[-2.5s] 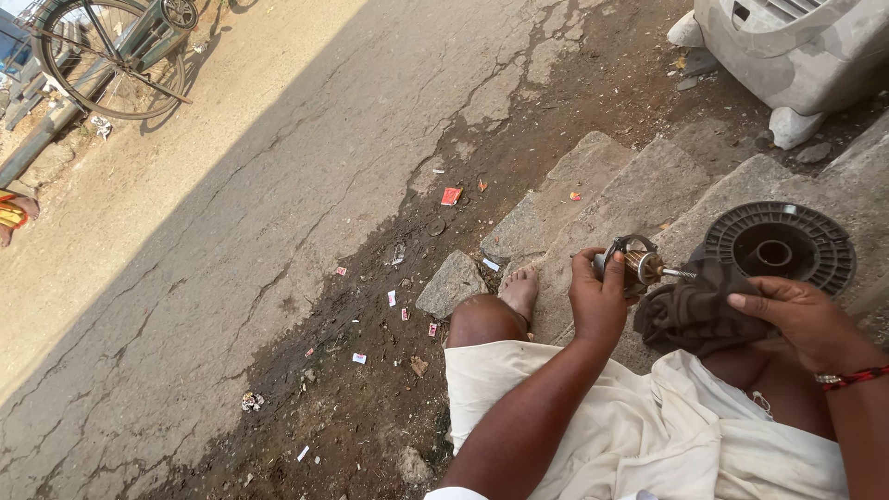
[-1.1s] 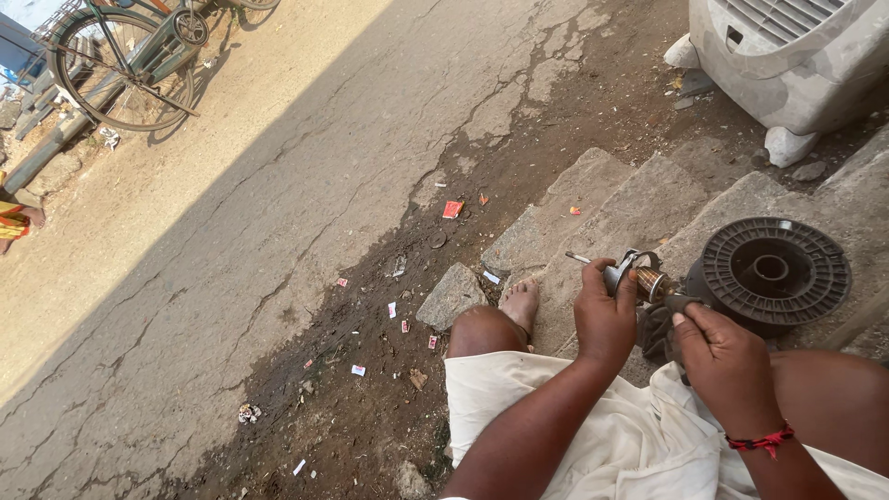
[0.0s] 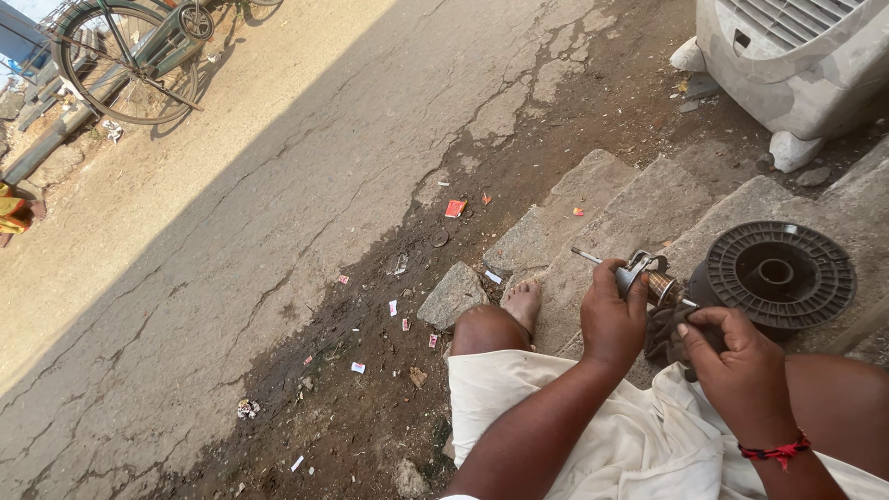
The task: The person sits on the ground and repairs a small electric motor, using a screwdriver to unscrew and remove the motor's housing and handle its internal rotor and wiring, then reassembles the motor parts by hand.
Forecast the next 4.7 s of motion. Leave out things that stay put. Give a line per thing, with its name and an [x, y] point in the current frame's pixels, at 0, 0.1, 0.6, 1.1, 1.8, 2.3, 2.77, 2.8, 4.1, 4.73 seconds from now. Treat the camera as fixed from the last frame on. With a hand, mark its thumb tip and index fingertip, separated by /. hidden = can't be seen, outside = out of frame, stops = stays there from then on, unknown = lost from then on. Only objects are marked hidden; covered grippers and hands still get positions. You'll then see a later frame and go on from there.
motor rotor with shaft and metal end bracket: [645, 282] [646, 282] [654, 285] [656, 286] [653, 285] [652, 282] [651, 286] [650, 286] [665, 305] [666, 302]
dark cleaning rag: [671, 335] [674, 334] [673, 338] [669, 339] [665, 336] [666, 334] [690, 341] [690, 341] [698, 350] [694, 348]
left hand: [645, 277]/[622, 264] [646, 277]/[623, 263] [654, 283]/[629, 267] [657, 284]/[632, 268] [657, 283]/[629, 270] [655, 283]/[628, 269] [650, 278]/[626, 272] [650, 278]/[626, 272] [662, 289]/[645, 284] [667, 289]/[645, 282]
right hand: [685, 329]/[698, 317] [687, 325]/[705, 307] [691, 309]/[693, 297] [684, 312]/[687, 302] [682, 315]/[684, 303] [676, 310]/[677, 299] [718, 296]/[723, 286] [720, 295]/[722, 286] [701, 327]/[686, 316] [696, 317]/[694, 307]

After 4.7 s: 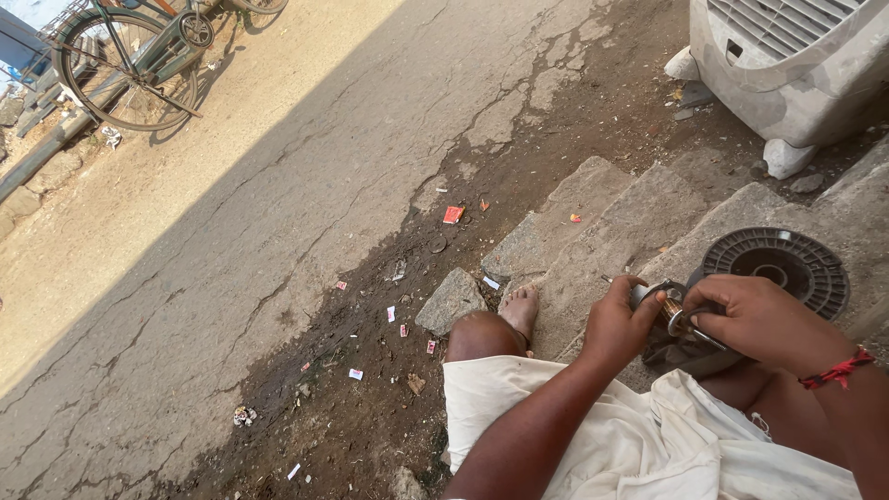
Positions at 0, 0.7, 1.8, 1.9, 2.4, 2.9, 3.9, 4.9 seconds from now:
left hand: [663, 295]/[642, 289] [661, 297]/[638, 290] [652, 294]/[642, 289] [653, 295]/[641, 290] [648, 290]/[642, 286] [636, 291]/[636, 285] [625, 282]/[630, 287] [627, 280]/[630, 284]
right hand: [692, 323]/[690, 313] [692, 334]/[685, 330] [690, 327]/[689, 314] [688, 328]/[687, 316] [715, 313]/[710, 300] [689, 329]/[687, 318] stops

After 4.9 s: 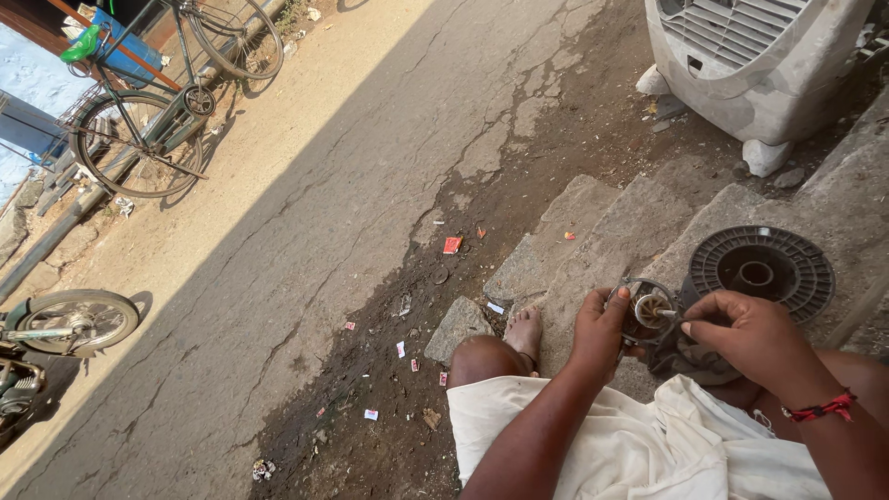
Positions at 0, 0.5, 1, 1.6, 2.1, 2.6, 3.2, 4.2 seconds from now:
motor rotor with shaft and metal end bracket: [647, 311] [644, 306] [642, 303] [641, 301] [643, 299] [640, 299] [641, 299] [728, 309]
dark cleaning rag: [694, 358] [677, 357] [671, 356] [668, 354] [668, 354] [664, 357] [663, 357] hidden
left hand: [622, 291]/[626, 294] [622, 289]/[620, 288] [618, 286]/[617, 287] [621, 288]/[616, 287] [623, 287]/[615, 284] [620, 287]/[612, 285] [632, 294]/[614, 287] [675, 291]/[673, 282]
right hand: [687, 328]/[691, 323] [672, 324]/[676, 319] [672, 330]/[672, 327] [675, 322]/[679, 320] [679, 318]/[680, 315] [665, 328]/[663, 324] [674, 323]/[669, 315] [727, 345]/[731, 333]

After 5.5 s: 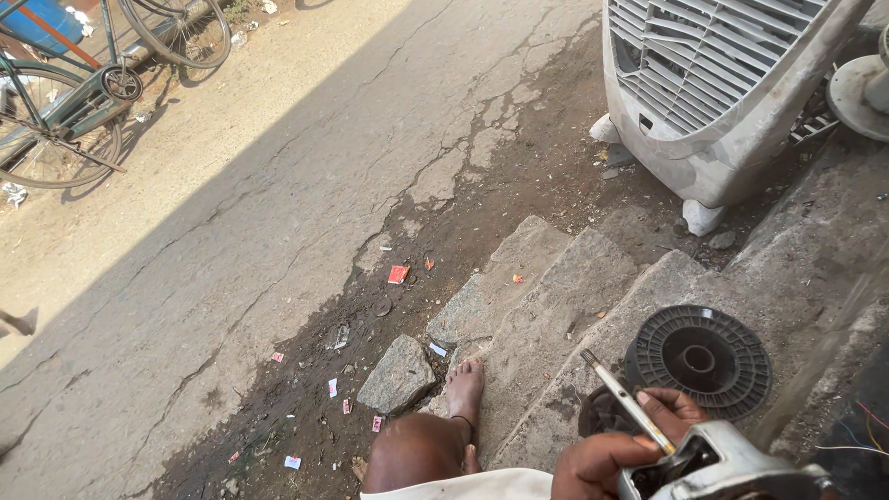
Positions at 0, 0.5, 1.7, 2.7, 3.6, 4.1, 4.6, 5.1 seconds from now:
motor rotor with shaft and metal end bracket: [715, 469] [661, 401] outside [608, 399] [618, 383] [621, 384] [622, 381] [613, 384]
dark cleaning rag: [606, 412] hidden [621, 425] [656, 429] [699, 429] [750, 439] stops
left hand: [667, 454]/[642, 412] [619, 373]/[623, 361] [645, 447]/[675, 449] [579, 378]/[597, 382] [598, 371]/[593, 366] [612, 381]/[600, 372] [615, 380]/[603, 371] [594, 373]/[593, 365]
right hand: [637, 392]/[638, 387] [644, 400]/[640, 383] [636, 399]/[636, 393] [675, 383]/[677, 379] [723, 398]/[726, 383] [639, 427]/[644, 399] [640, 413]/[643, 393] outside

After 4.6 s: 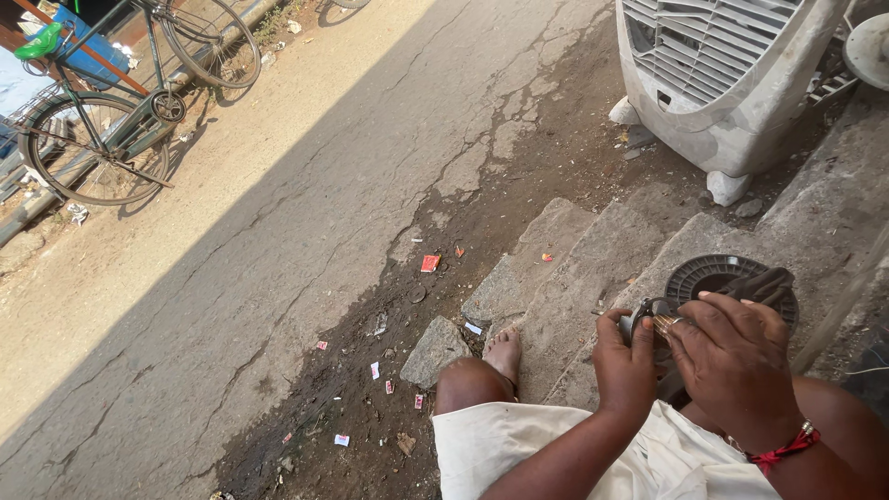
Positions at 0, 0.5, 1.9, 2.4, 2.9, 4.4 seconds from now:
motor rotor with shaft and metal end bracket: [653, 322] [645, 327] [645, 346] [657, 346] [655, 333] [651, 333]
motor stator with wires: hidden hidden hidden hidden outside [797, 393]
left hand: [647, 320]/[635, 317] [626, 318]/[625, 314] [613, 327]/[624, 323] stops
right hand: [671, 341]/[673, 323] outside unknown

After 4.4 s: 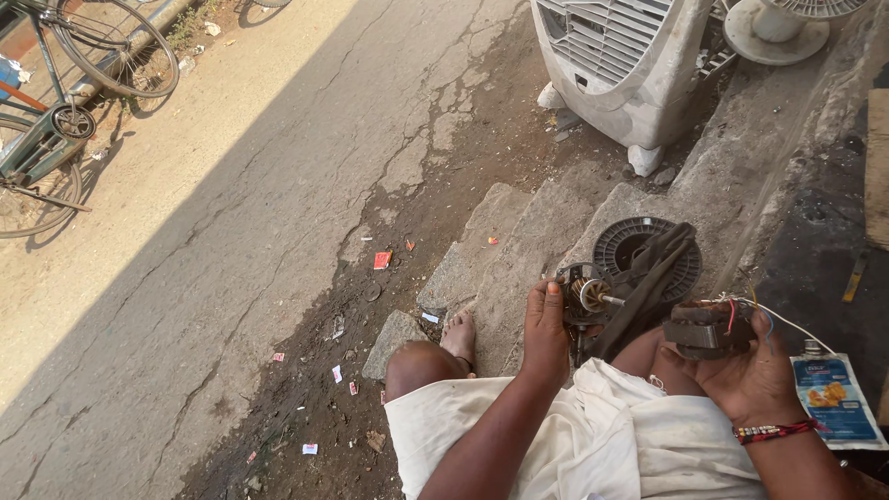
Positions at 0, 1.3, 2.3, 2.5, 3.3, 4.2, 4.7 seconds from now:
motor rotor with shaft and metal end bracket: [585, 293] [584, 305] [586, 309] [585, 311] [587, 312] stops
motor stator with wires: [710, 328] [813, 321] [782, 320] [789, 319] [819, 311] stops
right hand: [762, 312]/[711, 306] [803, 292]/[802, 304] [755, 303]/[810, 301] [758, 302]/[800, 275] [744, 305]/[736, 303] [728, 313]/[730, 299] [726, 313]/[722, 309]

